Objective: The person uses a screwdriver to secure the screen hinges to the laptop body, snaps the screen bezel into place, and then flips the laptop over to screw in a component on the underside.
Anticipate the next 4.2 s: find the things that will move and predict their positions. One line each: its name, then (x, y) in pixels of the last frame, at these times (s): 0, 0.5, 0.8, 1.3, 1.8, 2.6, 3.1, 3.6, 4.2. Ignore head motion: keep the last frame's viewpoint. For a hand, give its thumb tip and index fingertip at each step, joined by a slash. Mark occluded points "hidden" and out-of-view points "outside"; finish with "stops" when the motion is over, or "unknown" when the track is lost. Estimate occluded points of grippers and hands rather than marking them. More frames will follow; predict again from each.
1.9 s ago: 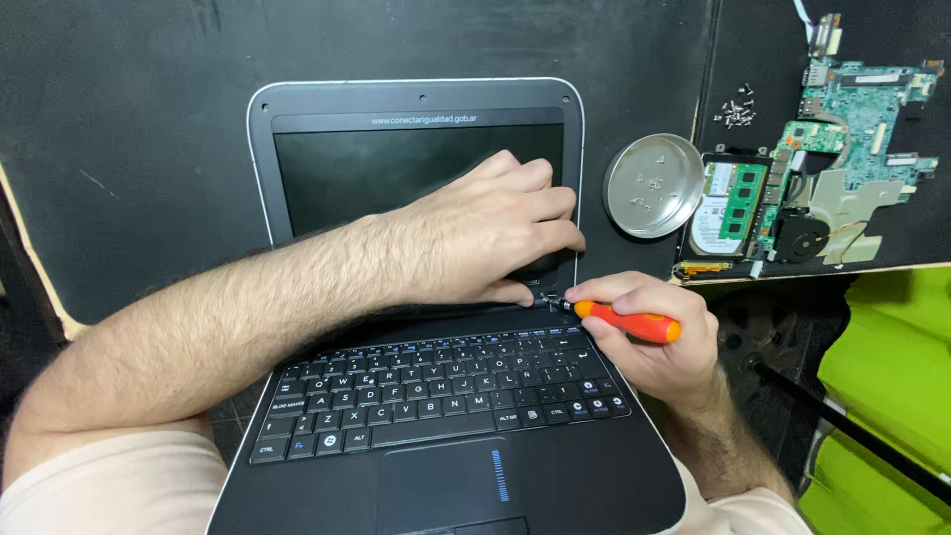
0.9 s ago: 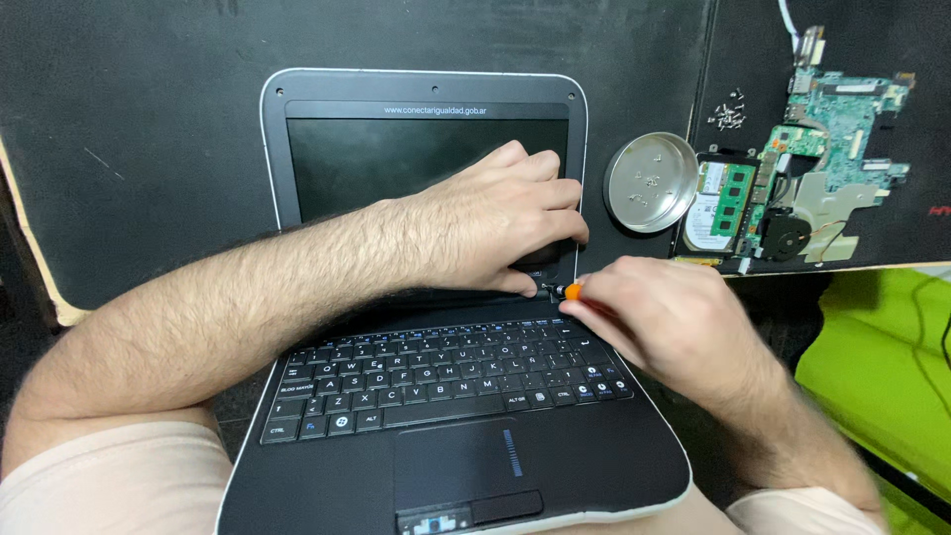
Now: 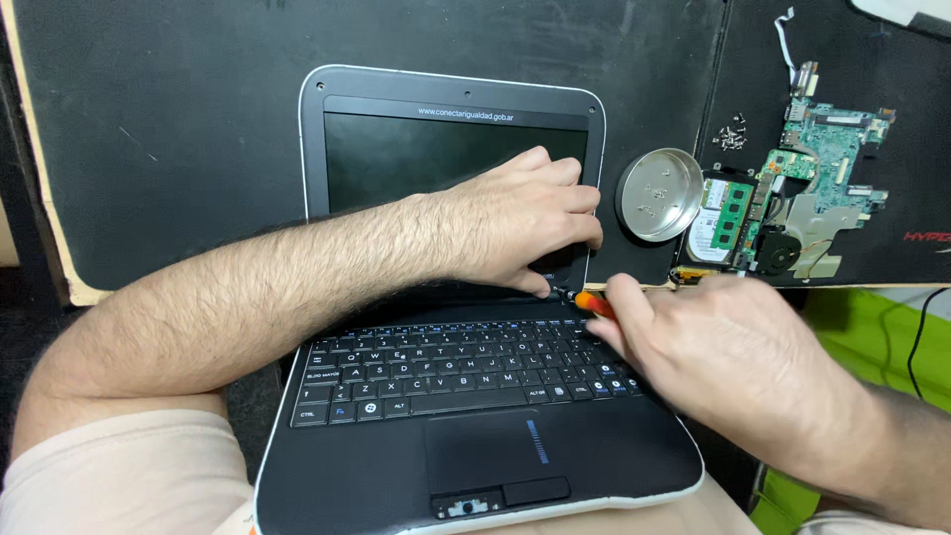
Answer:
orange-handled screwdriver: (594, 303) (598, 299) (599, 301) (590, 296) (595, 301) (584, 302) (578, 301) (569, 297) hidden
right hand: (594, 328)/(648, 327) (615, 320)/(641, 307) (616, 313)/(645, 313) (586, 306)/(645, 321) (589, 317)/(646, 315) (588, 321)/(613, 301) (647, 316)/(617, 315) (624, 305)/(617, 319) (605, 296)/(607, 315)

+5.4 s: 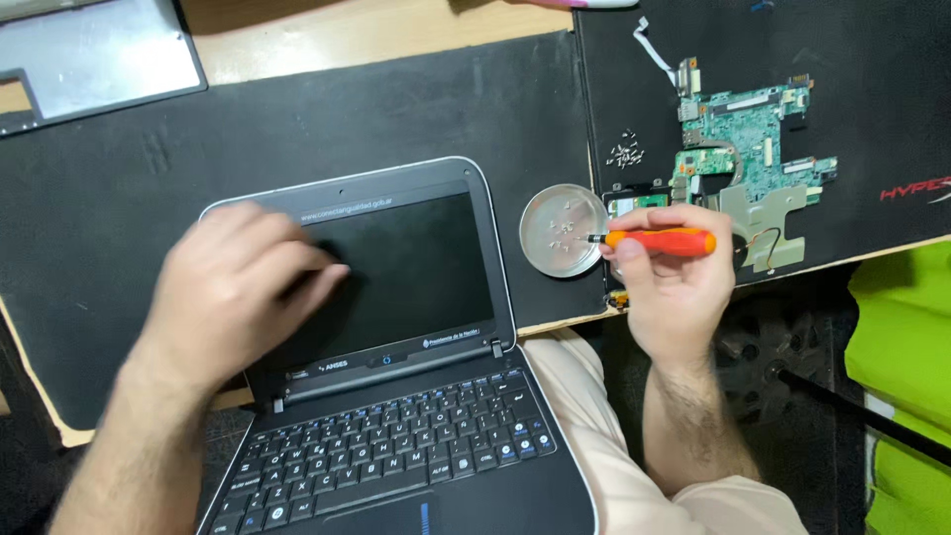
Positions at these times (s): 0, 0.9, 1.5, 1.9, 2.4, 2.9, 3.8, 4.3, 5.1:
black and white netbook laptop: (383, 372) (380, 375) (368, 386) (361, 382) (361, 384) (361, 383) (352, 388) (350, 390) (359, 390)
orange-handled screwdriver: (654, 241) (618, 244) (239, 121) (220, 145) (224, 138) (220, 141) (218, 147) (210, 153) (199, 213)
tiny silver screw: hidden (548, 246) (211, 218) (205, 233) (207, 220) (207, 219) (195, 230) (186, 232) hidden
left hand: (345, 266)/(311, 270) (187, 245)/(211, 218) (202, 239)/(203, 217) (202, 236)/(210, 217) (220, 222)/(210, 223) (220, 221)/(211, 224) (191, 231)/(210, 224) (184, 232)/(209, 226) (200, 220)/(212, 227)
right hand: (626, 237)/(660, 218) (593, 237)/(625, 225) (206, 150)/(226, 95) (206, 166)/(193, 102) (202, 155)/(201, 98) (200, 163)/(192, 104) (203, 169)/(190, 114) (198, 175)/(180, 123) (200, 212)/(206, 196)

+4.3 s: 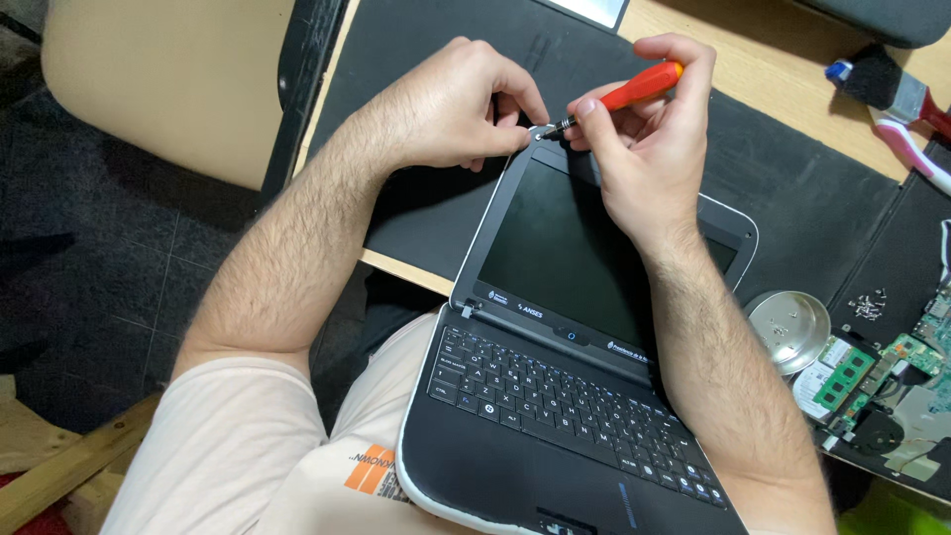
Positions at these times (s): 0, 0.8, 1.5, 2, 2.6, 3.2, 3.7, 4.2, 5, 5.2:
orange-handled screwdriver: (624, 95) (568, 132) (554, 129) (550, 127) (548, 134) (542, 114) (521, 97) (520, 109) (541, 129) (546, 133)
left hand: (519, 132)/(538, 140) (529, 130)/(535, 141) (513, 128)/(535, 142) (516, 131)/(539, 134) (554, 165)/(555, 140) (541, 135)/(536, 147) (556, 145)/(527, 130) (556, 137)/(553, 130) (564, 140)/(566, 127) (525, 144)/(541, 128)
right hand: (587, 102)/(638, 61) (563, 130)/(597, 126) (538, 101)/(621, 105) (538, 101)/(623, 104) (534, 108)/(619, 131) (553, 122)/(593, 98) (524, 107)/(579, 93) (526, 111)/(565, 95) (558, 115)/(580, 111) (557, 126)/(575, 126)

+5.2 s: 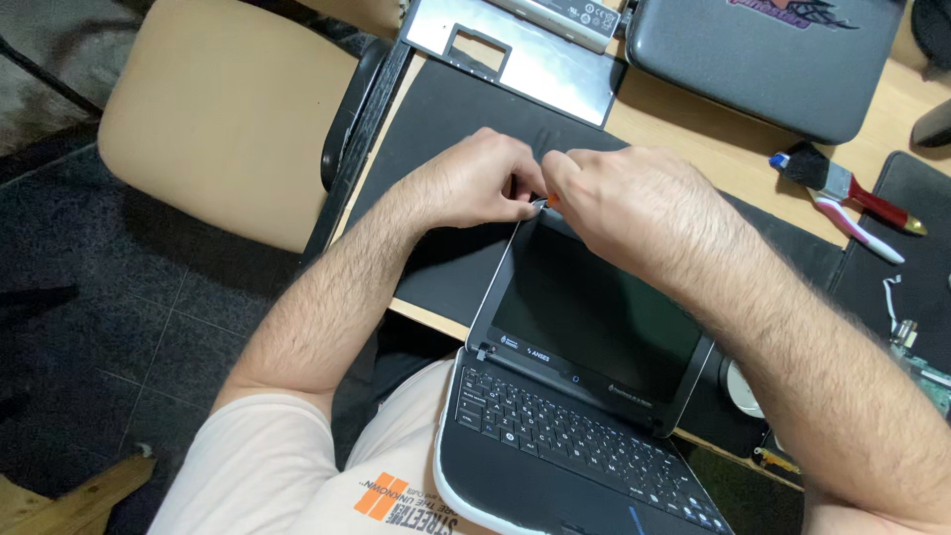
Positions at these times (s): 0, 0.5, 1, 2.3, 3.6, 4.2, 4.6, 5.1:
black and white netbook laptop: (572, 386) (572, 389) (569, 391) (586, 427) (608, 437) (639, 382) (588, 304) (600, 283)
orange-handled screwdriver: (553, 199) (555, 200) (676, 231) (815, 441) (824, 515) (848, 464) (752, 397) (719, 382)
left hand: (533, 208)/(546, 195) (525, 213)/(550, 201) (537, 210)/(552, 204) (453, 343)/(500, 290) (501, 413)/(518, 371) (545, 362)/(536, 309) (519, 221)/(525, 208) (529, 208)/(524, 152)
right hand: (562, 194)/(576, 194) (566, 189)/(585, 192) (667, 244)/(694, 245) (758, 427)/(792, 441) (801, 508)/(766, 504) (765, 452)/(825, 448) (680, 371)/(731, 387) (683, 362)/(706, 380)

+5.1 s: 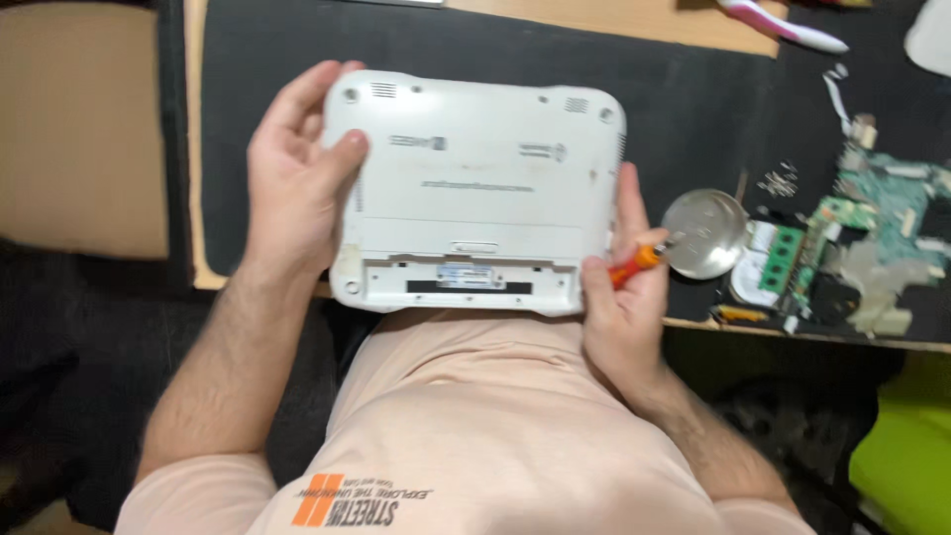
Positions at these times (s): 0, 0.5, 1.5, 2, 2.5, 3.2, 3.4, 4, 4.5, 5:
black and white netbook laptop: (475, 196) (495, 180) (484, 172) (488, 170) (490, 169) (487, 169) (490, 168) (500, 167) (493, 165) (488, 165)
orange-handled screwdriver: (636, 263) (641, 260) (789, 289) (797, 289) (764, 284) (753, 282) (744, 283) (618, 310) (596, 313) (600, 316)
tiny silver screw: hidden hidden hidden hidden hidden hidden (678, 254) (550, 280) (541, 273) (545, 281)
left hand: (368, 137)/(337, 70) (372, 120)/(378, 52) (491, 298)/(446, 213) (503, 295)/(454, 210) (490, 288)/(452, 212) (484, 277)/(451, 210) (485, 275)/(453, 209) (547, 278)/(541, 257) (504, 259)/(494, 263) (492, 251)/(485, 252)
right hand: (595, 253)/(621, 266) (602, 252)/(631, 260) (707, 295)/(754, 283) (794, 281)/(785, 277) (741, 267)/(796, 275) (731, 264)/(779, 270) (721, 266)/(770, 271) (597, 314)/(638, 308) (575, 320)/(616, 317) (585, 323)/(626, 318)

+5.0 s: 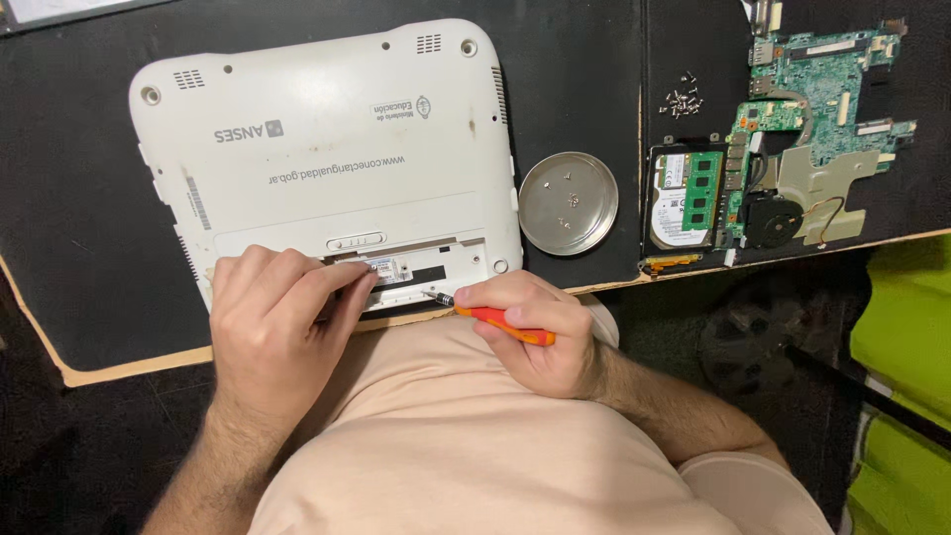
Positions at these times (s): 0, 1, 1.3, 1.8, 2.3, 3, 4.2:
black and white netbook laptop: (330, 169) (325, 173) (323, 174) (324, 183) stops
orange-handled screwdriver: (495, 317) (633, 240) (639, 246) (496, 309) (486, 275) (428, 268) (454, 275)
tiny silver screw: (423, 293) hidden hidden (413, 288) (404, 279) (356, 280) (368, 293)
left hand: (370, 265)/(357, 270) (369, 269)/(352, 274) (383, 274)/(371, 277) (406, 283)/(396, 282) (311, 273)/(308, 268) (318, 294)/(317, 307) (367, 291)/(355, 284)
right hand: (486, 324)/(517, 317) (614, 224)/(645, 235) (622, 237)/(667, 236) (484, 319)/(514, 308) (469, 279)/(507, 253) (410, 269)/(441, 245) (438, 279)/(476, 250)

